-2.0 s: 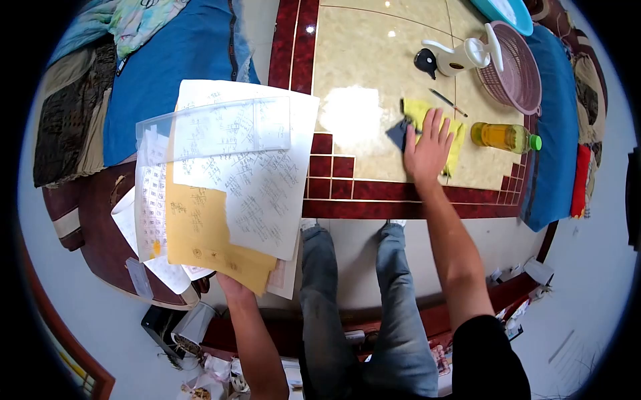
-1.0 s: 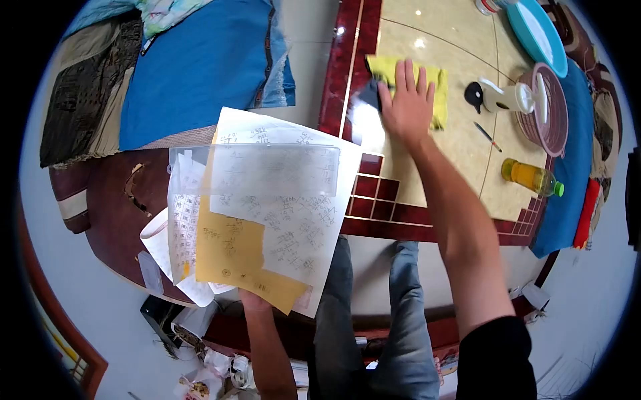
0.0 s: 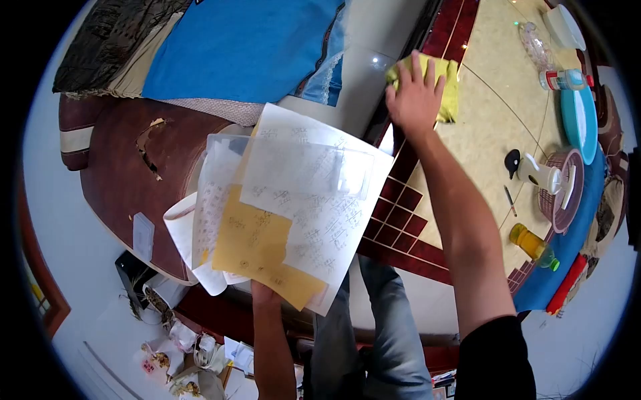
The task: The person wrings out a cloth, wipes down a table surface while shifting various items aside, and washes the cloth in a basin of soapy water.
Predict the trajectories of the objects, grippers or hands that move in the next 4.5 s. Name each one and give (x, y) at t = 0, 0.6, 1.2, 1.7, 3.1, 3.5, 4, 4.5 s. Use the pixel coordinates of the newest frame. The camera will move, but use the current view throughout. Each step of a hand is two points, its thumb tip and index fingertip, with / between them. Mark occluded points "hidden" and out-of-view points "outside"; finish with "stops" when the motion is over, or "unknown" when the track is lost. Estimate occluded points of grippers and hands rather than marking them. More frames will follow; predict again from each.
yellow and grey cloth: (425, 84) (451, 163) (456, 179) (472, 264) (475, 265) (480, 272) (476, 265) (475, 266)
stack of papers with envelope: (280, 208) (305, 214) (311, 216) (354, 199) (410, 183) (409, 188) stops
green-capped bottle of yellow drink: (533, 246) (533, 246) (533, 246) (533, 246) (533, 246) (533, 253) (526, 205) (516, 111)
left hand: (255, 256)/(269, 241) (270, 248)/(284, 234) (277, 244)/(291, 235) (335, 242)/(347, 233) (472, 275)/(467, 260) (537, 268)/(551, 239) (539, 228)/(543, 200) (533, 136)/(526, 104)
right hand: (392, 86)/(403, 59) (428, 171)/(440, 144) (435, 188)/(444, 165) (463, 259)/(480, 251) (462, 263)/(479, 253) (461, 260)/(474, 256) (460, 263)/(478, 253) (461, 265)/(479, 254)

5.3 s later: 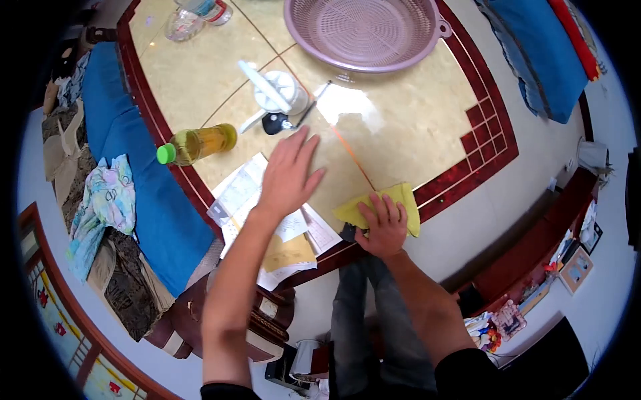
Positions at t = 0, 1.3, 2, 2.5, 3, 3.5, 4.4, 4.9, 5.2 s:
yellow and grey cloth: (381, 210) (329, 121) (410, 123) (452, 160) (366, 178) (423, 192) (425, 188) (430, 190) (424, 189)
black pen: (314, 104) hidden hidden (311, 79) stops
purple plastic colander basket: (363, 22) (363, 22) (363, 22) (363, 22) (363, 22) (363, 22) (370, 27) (476, 109) (480, 106)
left hand: (319, 170)/(315, 137) (296, 238)/(280, 179) (296, 237)/(281, 179) (296, 236)/(281, 178) (296, 236)/(280, 177) (303, 235)/(279, 177) (364, 58)/(368, 59) (457, 130)/(440, 125) (356, 197)/(358, 192)
right hand: (360, 227)/(362, 205) (314, 133)/(310, 100) (387, 111)/(416, 95) (434, 170)/(450, 140) (346, 206)/(343, 171) (391, 175)/(444, 190) (393, 178)/(441, 189) (382, 181)/(431, 183) (389, 177)/(441, 188)

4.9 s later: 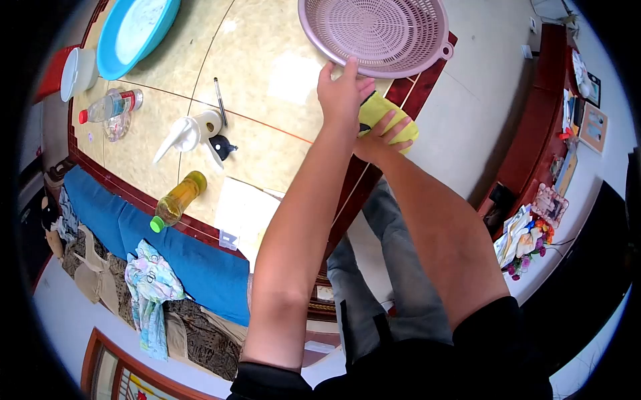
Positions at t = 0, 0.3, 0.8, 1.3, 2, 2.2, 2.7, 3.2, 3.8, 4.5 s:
yellow and grey cloth: (386, 120) (376, 124) (357, 191) (378, 198) (366, 161) (364, 161) (369, 159) (368, 161) stops
black pen: (220, 102) (220, 102) (220, 102) (220, 102) (220, 102) (220, 102) (220, 102) (220, 102) (269, 74) (323, 89)
white hand press with handle: (195, 131) (195, 131) (195, 131) (195, 131) (203, 120) (246, 113) (366, 101) (361, 99) stops
small round black gadget: (221, 148) (221, 148) (221, 148) (221, 148) (221, 148) (221, 148) (221, 148) (221, 148) (221, 148) (286, 118)
left hand: (351, 59)/(342, 63) (303, 169)/(308, 163) (209, 255)/(198, 257) (195, 231)/(154, 236) (224, 148)/(226, 145) (260, 148)/(260, 146) (338, 137)/(334, 126) (326, 144)/(312, 126) (272, 99)/(266, 87) (271, 132)/(253, 121)
right hand: (336, 138)/(386, 113) (335, 132)/(394, 113) (345, 205)/(367, 187) (373, 208)/(394, 187) (330, 173)/(381, 156) stops

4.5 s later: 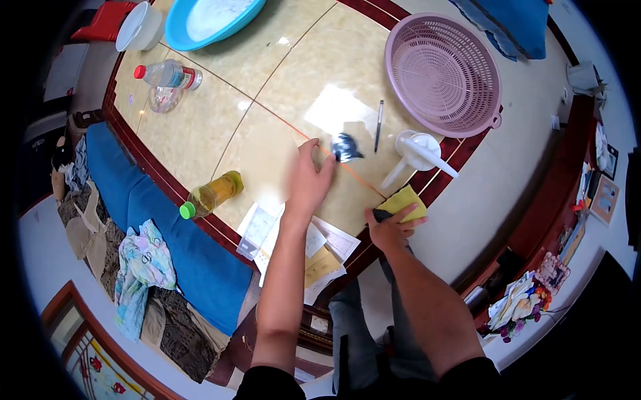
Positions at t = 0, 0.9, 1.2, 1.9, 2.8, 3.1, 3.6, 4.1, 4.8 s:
yellow and grey cloth: (401, 207) (402, 205) (402, 205) (401, 206) (289, 191) (250, 170) (202, 244) (222, 219) (171, 196)
green-capped bottle of yellow drink: (212, 194) (278, 154) (336, 152) stops
small round black gadget: (345, 148) (365, 153) stops
left hand: (335, 156)/(318, 141) (302, 147)/(277, 143) (358, 157)/(316, 138) (323, 298)/(312, 283) (238, 298)/(230, 287) (231, 296)/(224, 286) (229, 292)/(223, 284) (229, 295)/(224, 287) (212, 284)/(207, 276)
right hand: (366, 212)/(417, 204) (366, 212)/(419, 205) (367, 212)/(420, 205) (374, 211)/(417, 202) (291, 192)/(291, 180) (250, 169)/(247, 159) (205, 246)/(201, 240) (225, 221)/(223, 212) (182, 207)/(164, 190)

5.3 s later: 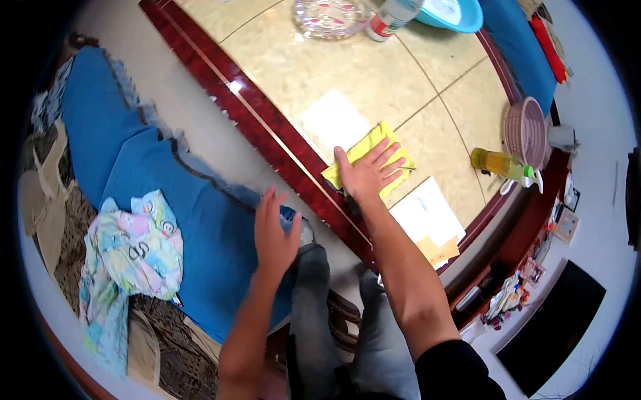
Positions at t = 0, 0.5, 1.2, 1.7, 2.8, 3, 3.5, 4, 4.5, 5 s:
yellow and grey cloth: (369, 164) (430, 117) (480, 66) (496, 66) (397, 157) (459, 104) (487, 48) (458, 62) (387, 114) (367, 133)
clear bottle with red cap: (394, 17) (394, 17) (394, 17) (394, 17) (394, 17) (394, 17) (394, 17) (394, 17) (394, 17) (410, 19)
left hand: (296, 213)/(284, 193) (403, 115)/(414, 73) (393, 119)/(405, 73) (390, 120)/(403, 76) (411, 109)/(401, 75) (404, 108)/(397, 79) (401, 110)/(396, 82) (398, 103)/(406, 76) (366, 54)/(370, 23) (430, 36)/(422, 10)
right hand: (338, 149)/(389, 140) (405, 106)/(430, 92) (463, 52)/(479, 50) (483, 52)/(501, 57) (372, 143)/(399, 140) (440, 90)/(461, 91) (475, 32)/(490, 35) (439, 58)/(450, 40) (359, 116)/(382, 93) (337, 129)/(366, 108)

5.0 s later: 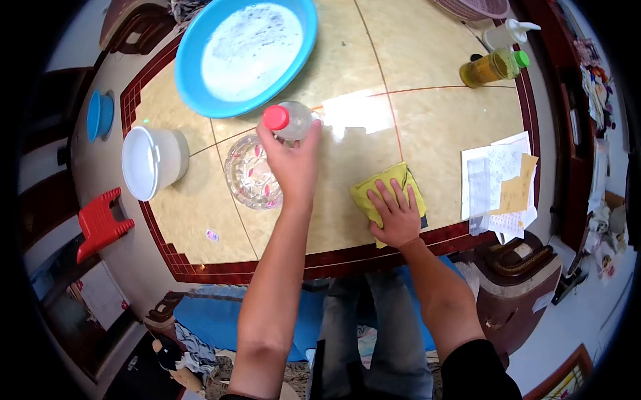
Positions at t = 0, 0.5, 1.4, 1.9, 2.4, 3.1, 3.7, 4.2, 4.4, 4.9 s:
yellow and grey cloth: (391, 200) (382, 193) (390, 203) (377, 238) (384, 237) (384, 238) (368, 240) (330, 209) (310, 181) (287, 144)
clear bottle with red cap: (288, 120) (445, 105) stops
glass ashtray with pink pattern: (255, 172) (255, 172) (260, 171) (274, 170) (379, 160) (399, 159) stops
left hand: (319, 121)/(279, 109) (456, 121)/(431, 91) (268, 197)/(268, 197) (275, 197)/(265, 183) (365, 185)/(357, 174) (382, 185)/(373, 179) (276, 229)/(235, 182) unknown
right hand: (374, 221)/(369, 191) (376, 217)/(373, 195) (376, 218)/(374, 191) (358, 241)/(379, 222) (358, 242)/(381, 222) (359, 241)/(380, 224) (349, 252)/(356, 228) (314, 215)/(327, 191) (294, 183)/(308, 156) (268, 151)/(276, 123)

